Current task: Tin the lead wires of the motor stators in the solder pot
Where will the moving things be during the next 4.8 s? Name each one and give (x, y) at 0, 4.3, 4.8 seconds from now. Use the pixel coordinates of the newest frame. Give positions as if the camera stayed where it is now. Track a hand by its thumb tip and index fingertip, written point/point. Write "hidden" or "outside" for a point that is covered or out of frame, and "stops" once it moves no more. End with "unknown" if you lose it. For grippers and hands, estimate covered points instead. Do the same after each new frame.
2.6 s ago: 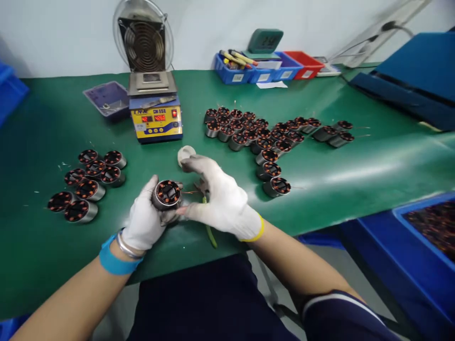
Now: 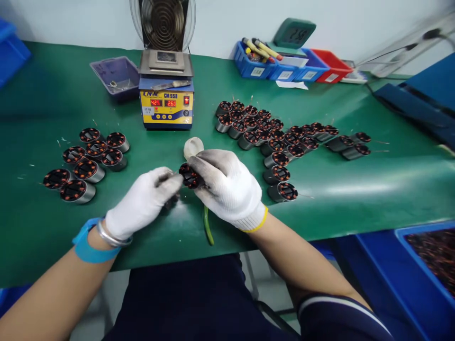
motor stator with copper windings: (190, 175) hidden (129, 164)
motor stator with copper windings: (283, 192) (291, 193) (223, 195)
right hand: (198, 180)/(184, 160) (272, 198)/(306, 173) (223, 207)/(216, 180)

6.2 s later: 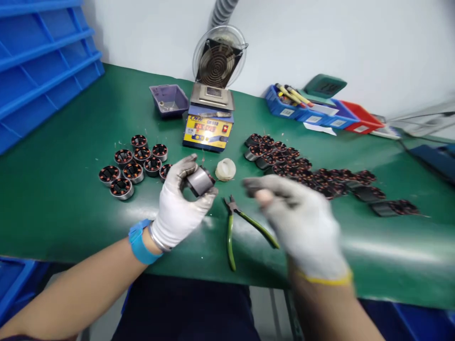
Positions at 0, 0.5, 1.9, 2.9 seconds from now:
motor stator with copper windings: (200, 181) (230, 207) (252, 175) (252, 163)
left hand: (213, 189)/(195, 167) (226, 218)/(238, 172) (216, 201)/(211, 206) (225, 212)/(220, 213)
right hand: (246, 192)/(244, 188) (221, 221)/(226, 187) (239, 183)/(246, 168) (243, 167)/(242, 156)

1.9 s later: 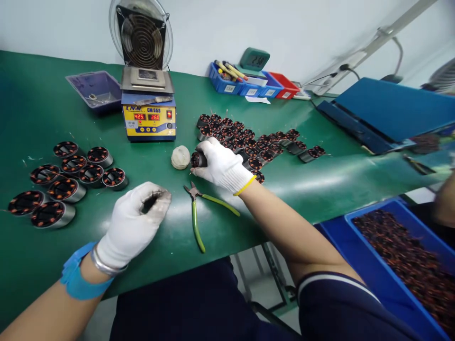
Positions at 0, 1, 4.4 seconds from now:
motor stator with copper windings: (199, 159) (193, 149) (81, 204)
motor stator with copper windings: (259, 177) (259, 177) (245, 191)
left hand: (166, 196)/(165, 203) (179, 204)/(177, 205) (200, 197)/(188, 178)
right hand: (194, 170)/(198, 153) (193, 153)/(191, 142) (243, 188)/(234, 175)

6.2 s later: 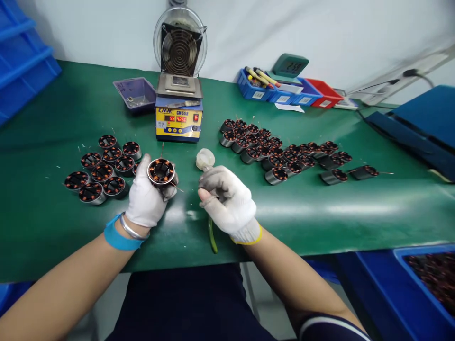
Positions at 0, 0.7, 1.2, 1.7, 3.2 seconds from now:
motor stator with copper windings: (161, 173) (180, 190) (184, 192) (197, 194) (216, 180)
left hand: (147, 152)/(171, 170) (175, 162)/(182, 179) (175, 156)/(195, 186) (193, 176)/(197, 190) (198, 174)/(190, 187)
right hand: (198, 192)/(199, 192) (188, 169)/(187, 170) (193, 179)/(188, 184) (202, 202)/(194, 167) (212, 188)/(218, 173)

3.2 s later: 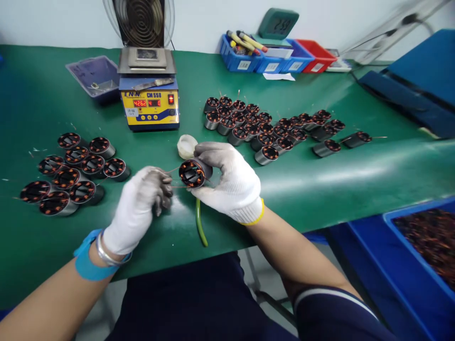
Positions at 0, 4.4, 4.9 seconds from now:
motor stator with copper windings: (194, 172) (103, 194) (103, 194)
motor stator with copper windings: (267, 154) (257, 160) (225, 166)
left hand: (168, 168)/(165, 184) (178, 177)/(173, 165) unknown
right hand: (192, 181)/(195, 163) (240, 165)/(237, 146) (175, 177)/(171, 164)

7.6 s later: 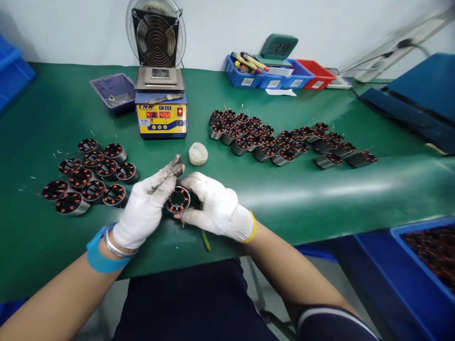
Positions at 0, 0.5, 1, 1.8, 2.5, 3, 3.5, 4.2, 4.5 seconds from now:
motor stator with copper windings: (178, 200) (199, 192) (214, 154) (219, 148) (157, 39) (154, 45) hidden hidden hidden
small white flux cup: (198, 153) (198, 153) (198, 153) (198, 153) (198, 153) (198, 153) (198, 153) (222, 143) (224, 144)
left hand: (177, 174)/(179, 166) (150, 162)/(151, 167) (187, 188)/(184, 178) (188, 192)/(187, 181) (189, 197)/(185, 174) (191, 198)/(186, 174) (176, 176)/(163, 150) (157, 177)/(151, 182) (169, 184)/(154, 173)
right hand: (174, 213)/(174, 187) (192, 211)/(192, 179) (211, 160)/(209, 149) (214, 157)/(213, 136) (157, 56)/(158, 38) (146, 36)/(159, 42) unknown

